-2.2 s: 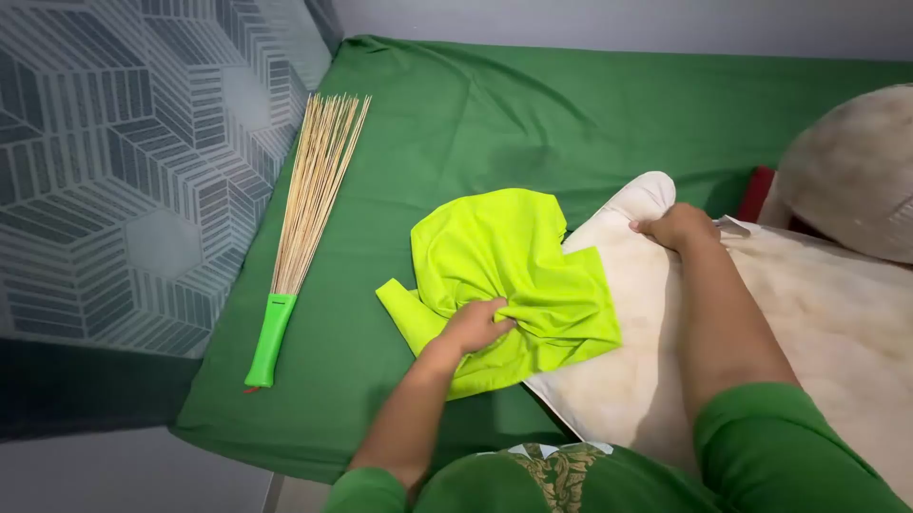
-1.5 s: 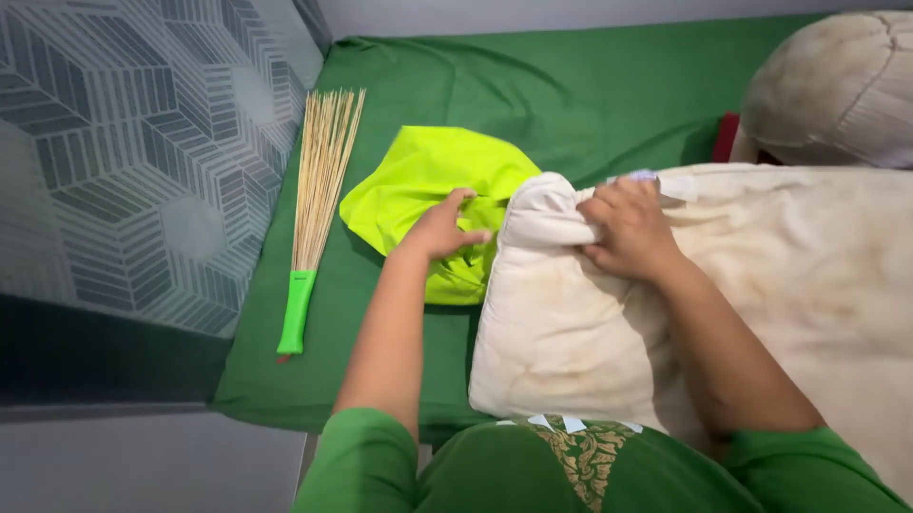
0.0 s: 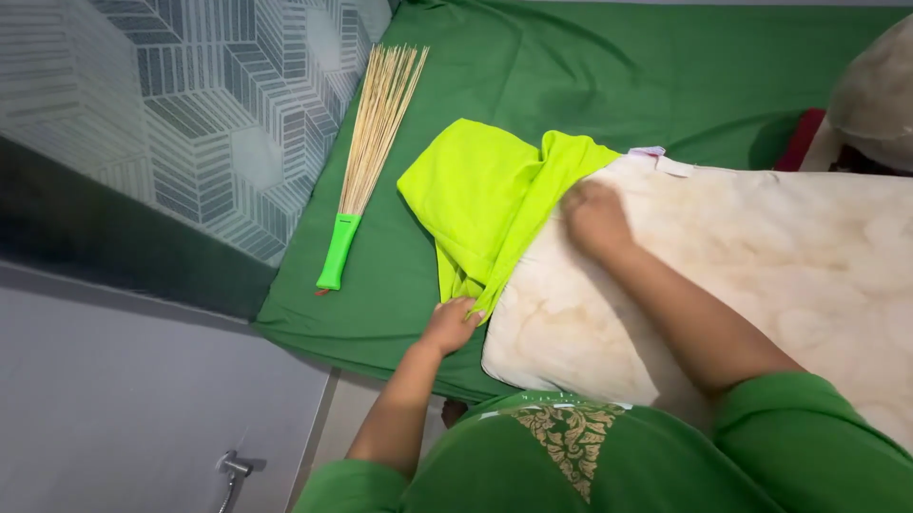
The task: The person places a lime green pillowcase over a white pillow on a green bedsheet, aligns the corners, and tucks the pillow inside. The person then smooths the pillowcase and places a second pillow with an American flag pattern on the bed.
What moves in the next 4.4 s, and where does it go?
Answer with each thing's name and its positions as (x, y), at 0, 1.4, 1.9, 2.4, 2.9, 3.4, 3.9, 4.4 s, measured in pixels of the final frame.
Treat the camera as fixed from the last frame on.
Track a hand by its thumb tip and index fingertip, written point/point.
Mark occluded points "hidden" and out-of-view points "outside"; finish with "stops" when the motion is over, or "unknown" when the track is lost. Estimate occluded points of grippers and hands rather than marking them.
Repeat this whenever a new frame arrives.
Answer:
lime green pillowcase: (488, 202) (472, 190) (491, 188) (491, 209) (495, 215) (533, 96) (521, 84) (489, 100)
stained white pillow: (713, 285) (735, 295) (744, 276) (731, 269) (743, 278) (773, 235) (777, 304) (710, 336)
left hand: (484, 312)/(478, 303) (465, 255)/(473, 260) (534, 262)/(530, 271) (529, 336)/(516, 328) (543, 341)/(534, 339) (550, 279)/(537, 251) (552, 151)/(542, 107) (500, 150)/(494, 148)
right hand: (571, 215)/(575, 206) (548, 264)/(537, 224) (520, 258)/(515, 238) (600, 166)/(630, 126) (644, 182)/(653, 183) (739, 68)/(740, 62) (627, 190)/(640, 180) (592, 197)/(606, 62)

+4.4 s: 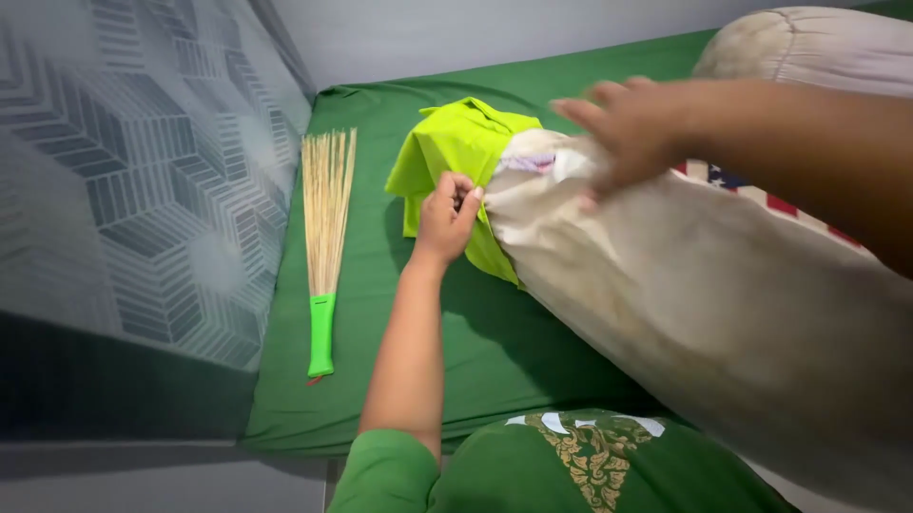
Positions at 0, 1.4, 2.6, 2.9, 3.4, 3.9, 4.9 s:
lime green pillowcase: (456, 154) (488, 200) (493, 238) (472, 235) (507, 147) (510, 128) (514, 226)
stained white pillow: (713, 292) (579, 327) (612, 330) (594, 346) (598, 316) (638, 303) (701, 284)
left hand: (478, 193)/(470, 193) (427, 281)/(413, 268) (467, 315)/(461, 327) (421, 297)/(423, 311) (400, 262)/(404, 259) (438, 248)/(437, 232) (551, 335)/(548, 330)
right hand: (578, 208)/(551, 103) (479, 263)/(479, 240) (607, 243)/(618, 264) (597, 237)/(620, 254) (641, 137)/(742, 141) unknown

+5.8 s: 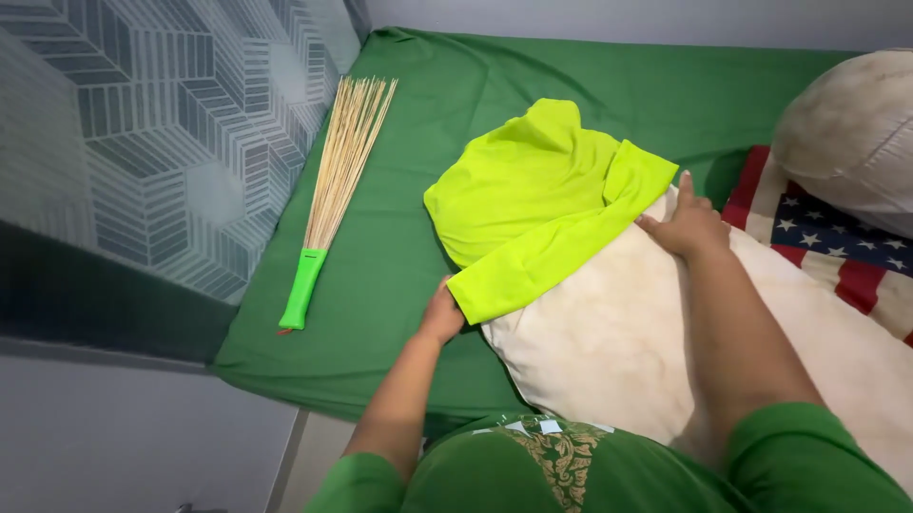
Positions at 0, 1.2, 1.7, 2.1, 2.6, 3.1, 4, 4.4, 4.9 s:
lime green pillowcase: (539, 211) (520, 195) (476, 169) (500, 192) (495, 191) (529, 210) (534, 214) (543, 210) (541, 191)
stained white pillow: (692, 335) (702, 330) (730, 356) (718, 352) (713, 340) (703, 339) (696, 327) (696, 327) (689, 316)
left hand: (471, 301)/(468, 275) (556, 208)/(550, 161) (572, 159)/(567, 156) (607, 211)/(597, 217) (614, 229)/(607, 235) (484, 265)/(476, 240) (461, 278)/(455, 278) (473, 282)/(469, 282) (493, 299)/(484, 272)
right hand: (640, 218)/(684, 176) (600, 218)/(637, 180) (561, 247)/(576, 215) (576, 246)/(584, 237) (608, 240)/(622, 229) (633, 219)/(676, 175) (610, 263)/(583, 248) (533, 339)/(484, 289) (555, 215)/(561, 206)

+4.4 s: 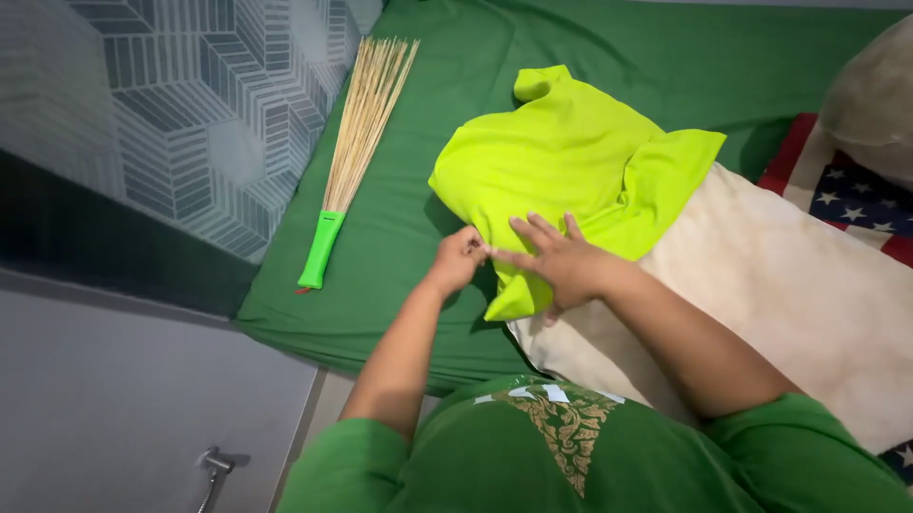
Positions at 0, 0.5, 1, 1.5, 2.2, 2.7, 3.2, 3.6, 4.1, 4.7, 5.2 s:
lime green pillowcase: (564, 178) (562, 158) (559, 166) (558, 149) (555, 178) (541, 171) (537, 162) (540, 155) (540, 162) (539, 182) (530, 185)
stained white pillow: (720, 299) (711, 291) (702, 292) (713, 290) (691, 290) stops
left hand: (488, 251)/(484, 251) (507, 269)/(499, 241) (483, 229)/(485, 225) (527, 222)/(523, 229) (425, 199)/(457, 211) (393, 137)/(402, 132) (510, 270)/(482, 221) (470, 212)/(470, 206) (513, 238)/(508, 214) (538, 315)/(535, 291) (526, 299)/(519, 292)
right hand: (546, 308)/(498, 257) (576, 182)/(582, 173) (526, 285)/(518, 251) (532, 233)/(537, 222) (560, 284)/(556, 273) (604, 274)/(581, 259) (577, 232)/(569, 214) (548, 229)/(553, 229) (504, 274)/(503, 249) (524, 249)/(500, 223) (525, 230)/(550, 200)

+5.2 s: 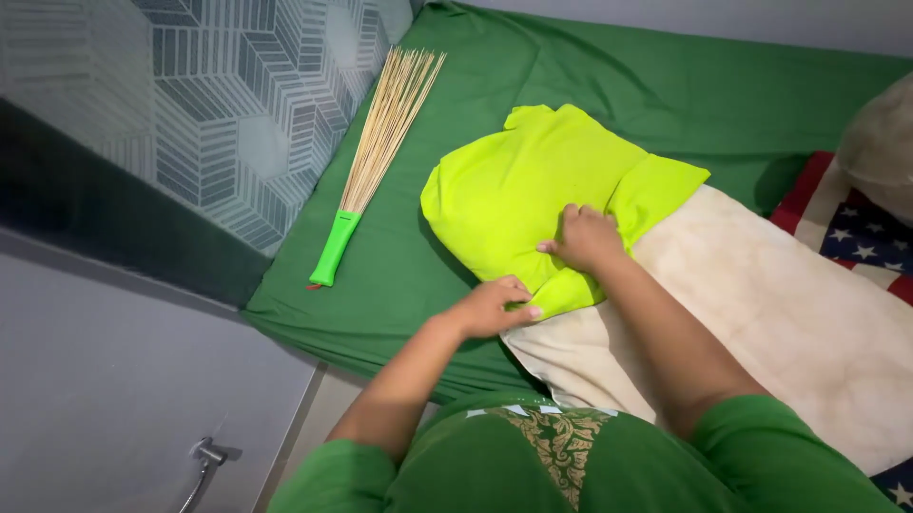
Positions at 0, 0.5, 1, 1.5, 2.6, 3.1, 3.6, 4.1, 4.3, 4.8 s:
left hand: (539, 311)/(531, 305) (517, 231)/(506, 195) (504, 196)/(501, 202) (514, 192)/(506, 184) (460, 232)/(441, 217) (451, 234)/(448, 235) (465, 257)/(463, 259) (485, 282)/(481, 283) (492, 275)/(488, 276) (499, 298)/(492, 294)
right hand: (540, 244)/(567, 216) (564, 250)/(574, 243) (558, 306)/(556, 306) (544, 357)/(534, 337) (573, 237)/(580, 203) (551, 235)/(554, 199) (492, 230)/(489, 219) (513, 271)/(520, 273) (505, 281)/(510, 259) (506, 269)/(506, 251)

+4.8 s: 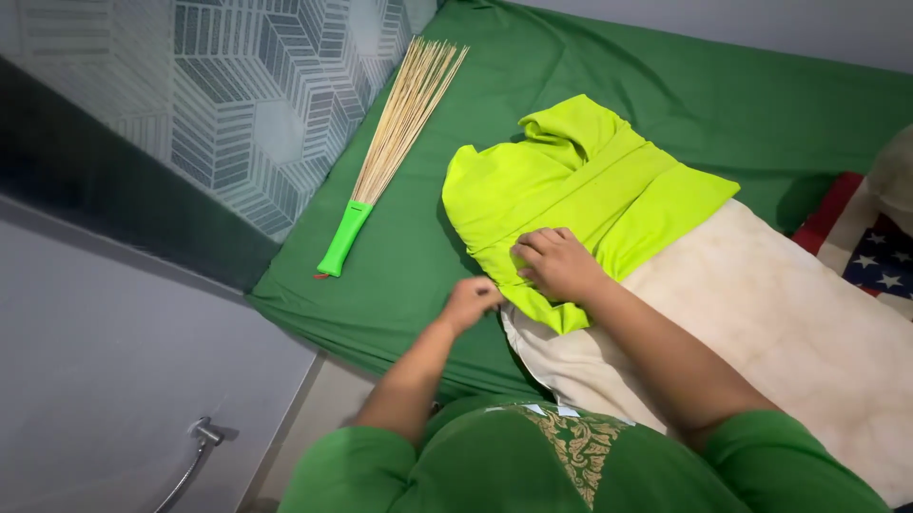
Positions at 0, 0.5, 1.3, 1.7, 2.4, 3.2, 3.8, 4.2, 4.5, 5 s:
left hand: (509, 299)/(501, 294) (494, 264)/(489, 253) (507, 288)/(503, 283) (505, 299)/(498, 283) (500, 275)/(497, 273) (520, 259)/(514, 256) (524, 293)/(521, 288) (475, 247)/(467, 243) (500, 248)/(485, 241) (531, 240)/(537, 215)
right hand: (519, 270)/(520, 252) (526, 249)/(529, 249) (530, 270)/(540, 264) (537, 281)/(539, 254) (547, 262)/(560, 257) (569, 236)/(572, 239) (528, 278)/(528, 276) (551, 296)/(575, 304) (572, 312)/(574, 304) (601, 260)/(602, 260)

